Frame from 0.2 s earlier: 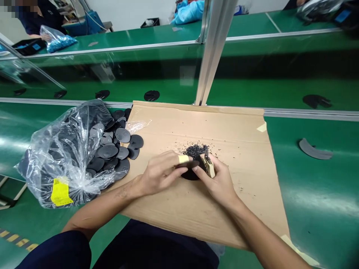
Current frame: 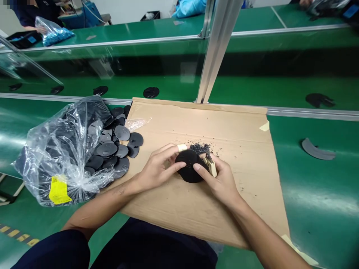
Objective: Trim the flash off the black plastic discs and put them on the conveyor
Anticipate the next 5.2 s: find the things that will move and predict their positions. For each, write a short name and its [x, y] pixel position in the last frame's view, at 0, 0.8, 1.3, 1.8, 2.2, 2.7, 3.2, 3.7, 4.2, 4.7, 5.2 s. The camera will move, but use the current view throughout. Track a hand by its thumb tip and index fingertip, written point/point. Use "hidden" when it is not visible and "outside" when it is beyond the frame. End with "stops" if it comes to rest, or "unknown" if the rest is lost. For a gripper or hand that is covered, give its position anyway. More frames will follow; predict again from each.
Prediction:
flush cutters with yellow handles: [211, 165] [209, 165] [208, 164] [209, 172] [206, 178] [205, 179] [206, 180] [205, 181] [205, 179] [211, 173] [199, 168]
black notched plastic disc: [190, 165] [190, 168] [189, 168] [188, 166] [186, 169] [185, 171] [185, 173] [186, 173] [186, 171] [179, 166] [179, 170]
left hand: [185, 162]/[190, 149] [185, 164]/[197, 148] [184, 163]/[196, 150] [189, 166]/[191, 159] [189, 174]/[194, 162] [187, 172]/[192, 164] [186, 172]/[192, 165] [187, 173]/[192, 166] [186, 173]/[194, 164] [187, 170]/[187, 161] [187, 172]/[188, 164]
right hand: [193, 162]/[199, 166] [191, 161]/[198, 166] [190, 162]/[198, 167] [194, 165]/[194, 166] [195, 171]/[191, 169] [195, 171]/[190, 169] [197, 173]/[190, 170] [196, 173]/[190, 172] [195, 171]/[190, 170] [197, 166]/[193, 164] [199, 162]/[192, 160]

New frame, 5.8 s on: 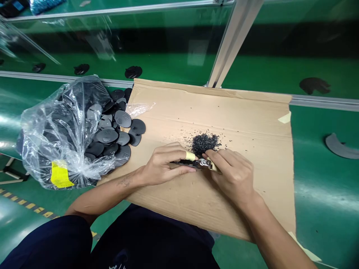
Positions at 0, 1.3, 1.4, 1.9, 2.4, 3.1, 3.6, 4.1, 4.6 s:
flush cutters with yellow handles: [207, 163] [208, 156] [208, 156] [216, 160] [204, 180] [209, 162] [210, 164] [211, 157] [219, 153]
black notched plastic disc: [187, 164] [188, 157] [188, 156] [190, 155] [196, 160] [195, 165] [197, 166] [194, 163] [194, 155]
left hand: [197, 170]/[198, 160] [197, 163]/[200, 151] [197, 163]/[199, 150] [194, 160]/[196, 151] [185, 152]/[195, 152] [190, 163]/[198, 158] [191, 165]/[200, 160] [194, 168]/[201, 158] [192, 157]/[197, 147]
right hand: [207, 153]/[205, 154] [216, 152]/[208, 150] [216, 152]/[208, 149] [211, 156]/[203, 152] [201, 166]/[195, 167] [209, 153]/[205, 151] [211, 151]/[209, 153] [218, 151]/[211, 153] [219, 148]/[211, 145]

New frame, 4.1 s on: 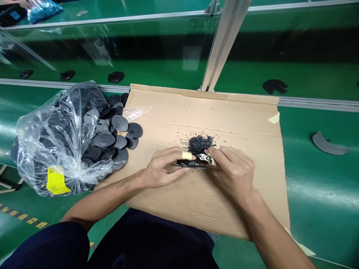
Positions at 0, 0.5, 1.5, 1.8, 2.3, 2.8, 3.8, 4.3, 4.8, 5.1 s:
flush cutters with yellow handles: [206, 158] [213, 153] [219, 157] [213, 159] [201, 165] [207, 161] [210, 183] [207, 193] [207, 151] [212, 150]
black notched plastic disc: [191, 164] [190, 156] [174, 78] [177, 83] [160, 80] stops
black notched plastic disc: [275, 86] [275, 86] [275, 86] [275, 86] [275, 86] [292, 78] [188, 184] [189, 195] [190, 160] [193, 160]
black oval plastic disc: [135, 131] [135, 131] [135, 131] [135, 131] [135, 131] [135, 131] [134, 131] [180, 195] [173, 149] [182, 150]
left hand: [190, 168]/[196, 158] [188, 158]/[192, 148] [167, 71]/[171, 73] [184, 73]/[180, 76] [267, 91]/[268, 97] [287, 78]/[288, 83] [126, 126]/[134, 129] [172, 189]/[195, 192] [175, 145]/[178, 125] [182, 145]/[186, 133]
right hand: [213, 151]/[207, 153] [213, 149]/[206, 146] [213, 152]/[208, 150] [212, 157]/[206, 154] [208, 162]/[202, 158] [211, 159]/[205, 156] [182, 177]/[192, 169] [181, 182]/[189, 171] [181, 153]/[189, 146] [190, 152]/[193, 147]

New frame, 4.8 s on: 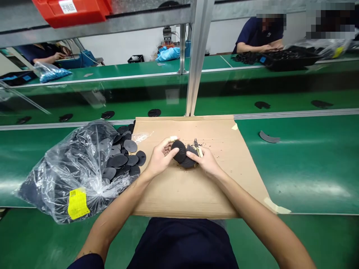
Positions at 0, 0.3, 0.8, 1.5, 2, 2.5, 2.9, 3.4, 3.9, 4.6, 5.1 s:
flush cutters with yellow handles: [199, 149] [201, 149] [198, 153] [197, 154] [200, 155] [199, 160] [197, 161] [198, 165] stops
black notched plastic disc: [190, 158] [192, 157] [189, 158] [185, 156] [186, 155] [183, 155] [181, 154] [183, 158] stops
black oval plastic disc: [178, 151] [183, 153] [184, 157] [185, 159] [185, 158] [183, 160] [183, 159] [185, 163] stops
left hand: [179, 148]/[178, 137] [183, 149]/[183, 142] [180, 151]/[180, 143] [183, 156]/[185, 145] [184, 155]/[183, 146] [185, 158]/[187, 151] [183, 157]/[187, 149] [184, 159]/[188, 152] [185, 161]/[189, 154] [185, 163]/[188, 154] [187, 164]/[188, 156]
right hand: [184, 152]/[186, 151] [189, 151]/[189, 152] [186, 153]/[186, 154] [184, 153]/[188, 157] [186, 152]/[190, 157] [189, 159]/[187, 157] [188, 160]/[184, 158] [190, 163]/[187, 161] stops

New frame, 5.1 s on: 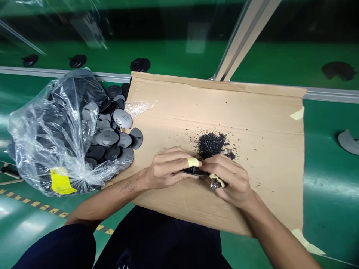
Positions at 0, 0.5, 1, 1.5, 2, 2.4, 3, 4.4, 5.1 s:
flush cutters with yellow handles: [216, 182] [217, 166] [211, 166] [210, 168] [212, 164] [211, 160] [204, 183] [208, 167] [210, 165]
black notched plastic disc: [195, 171] [188, 165] [191, 169] [192, 169] [190, 164] [195, 159] [198, 165] [196, 169] [197, 170]
black oval plastic disc: [194, 173] [188, 167] [190, 171] [191, 170] [189, 166] [194, 160] [198, 165] [195, 171] [196, 171]
left hand: [197, 175]/[203, 165] [197, 169]/[199, 159] [197, 174]/[201, 164] [199, 172]/[202, 165] [198, 170]/[201, 161] [199, 164]/[201, 152] [191, 159]/[200, 157] [195, 171]/[199, 165] [196, 171]/[203, 164]
right hand: [204, 171]/[199, 172] [210, 159]/[205, 157] [209, 159]/[203, 156] [209, 158]/[207, 162] [215, 158]/[208, 163] [217, 157]/[210, 157] [205, 167]/[201, 170] [213, 155]/[208, 157] [219, 158]/[210, 159]

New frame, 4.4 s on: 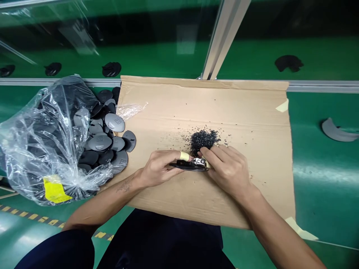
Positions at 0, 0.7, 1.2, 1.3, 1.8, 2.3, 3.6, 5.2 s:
flush cutters with yellow handles: [201, 162] [204, 160] [216, 146] [215, 147] [210, 148] [212, 159] [216, 160] [214, 155]
black notched plastic disc: [188, 165] [190, 166] [202, 154] [202, 158] [199, 157] [197, 161] [152, 64] [134, 57]
black oval plastic disc: [188, 167] [189, 168] [201, 155] [202, 159] [199, 158] [196, 162] [152, 64] [134, 57]
left hand: [188, 167]/[191, 161] [189, 167]/[195, 160] [197, 159]/[202, 141] [198, 160]/[204, 144] [190, 153]/[199, 146] [188, 149]/[189, 147] [156, 58]/[153, 51] [142, 93]/[145, 87]
right hand: [205, 150]/[201, 152] [212, 152]/[203, 155] [222, 142]/[211, 137] [223, 143]/[211, 137] [216, 143]/[209, 138] [207, 152]/[204, 147] [219, 148]/[210, 148] [213, 147]/[204, 146]

